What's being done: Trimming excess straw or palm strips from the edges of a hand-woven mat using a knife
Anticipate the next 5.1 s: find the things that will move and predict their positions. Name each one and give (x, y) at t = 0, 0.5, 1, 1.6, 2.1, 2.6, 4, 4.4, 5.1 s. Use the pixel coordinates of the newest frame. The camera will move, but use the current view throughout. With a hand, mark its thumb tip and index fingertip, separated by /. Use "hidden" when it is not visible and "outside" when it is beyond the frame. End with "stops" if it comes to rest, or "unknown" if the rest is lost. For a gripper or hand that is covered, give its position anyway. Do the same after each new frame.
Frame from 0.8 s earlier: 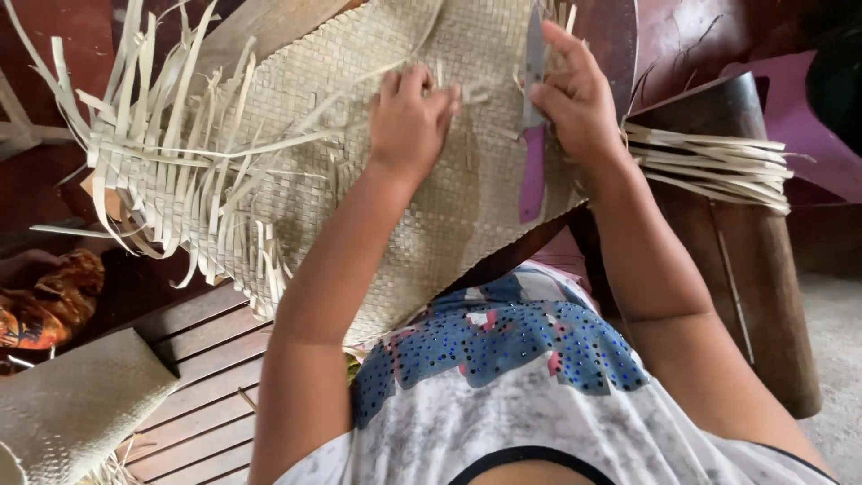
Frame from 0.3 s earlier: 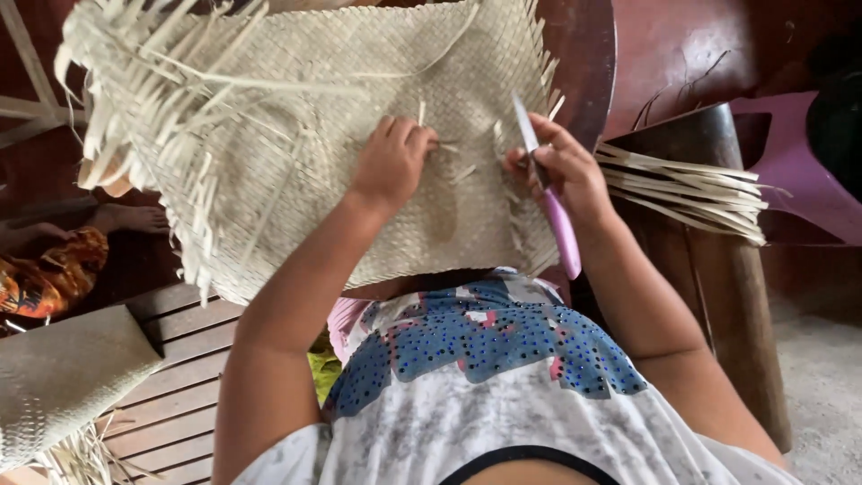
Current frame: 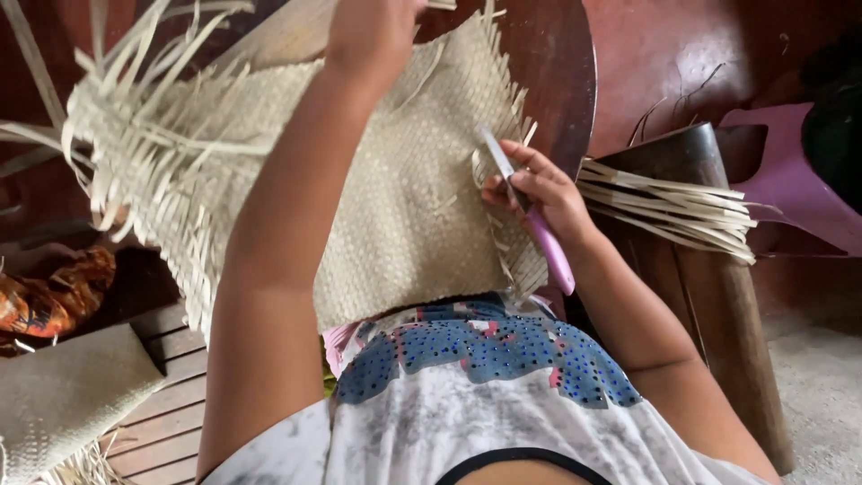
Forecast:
knife with purple handle: (527, 209) (520, 202) (521, 202) (523, 199) (500, 173) (511, 199) (500, 192) (495, 189) (504, 198)
hand-woven palm mat with fringed edges: (343, 182) (334, 184) (330, 184) (331, 187) (316, 182) (304, 178) (315, 172) stops
left hand: (423, 11)/(414, 10) (383, 37)/(386, 43) (381, 65)/(385, 59) (376, 66)/(384, 51) (473, 178)/(452, 178) (455, 177)/(447, 177) (456, 184)/(447, 188) (479, 203)/(467, 208) (461, 193)/(444, 189)
right hand: (513, 177)/(502, 141) (510, 178)/(497, 149) (512, 179)/(502, 150) (519, 174)/(511, 147) (486, 165)/(488, 126) (491, 181)/(479, 153) (494, 190)/(482, 174) (494, 188)/(481, 173) (496, 201)/(486, 176)

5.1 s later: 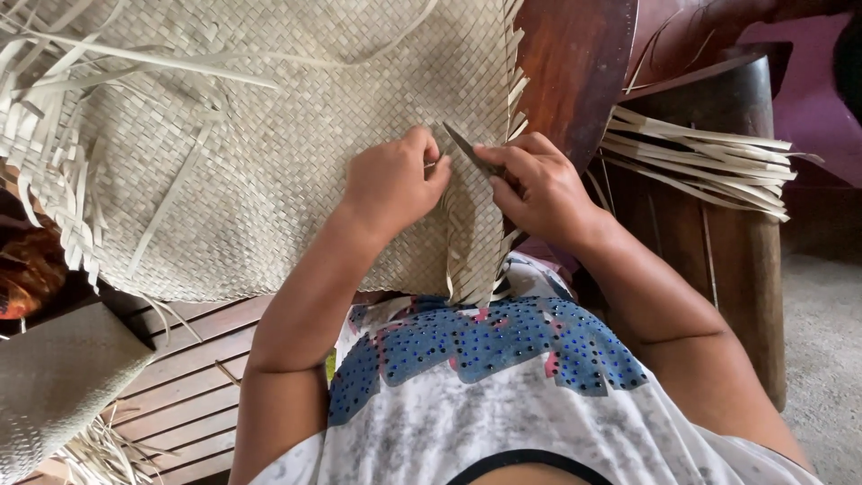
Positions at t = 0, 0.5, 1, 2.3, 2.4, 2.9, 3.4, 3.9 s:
knife with purple handle: (502, 175) (502, 180) (505, 176) (504, 190) (504, 189) (504, 186) (504, 183) (527, 174)
left hand: (451, 170)/(429, 165) (444, 165)/(431, 172) (442, 175)/(436, 176) (455, 174)/(443, 178) (460, 175)/(447, 183) (457, 165)/(451, 172) (459, 164)/(452, 168) (458, 179)/(436, 172)
right hand: (493, 178)/(481, 150) (493, 177)/(481, 158) (497, 179)/(486, 155) (498, 188)/(486, 173) (499, 189)/(487, 174) (505, 189)/(488, 174) (505, 190)/(488, 174) (505, 177)/(504, 132)

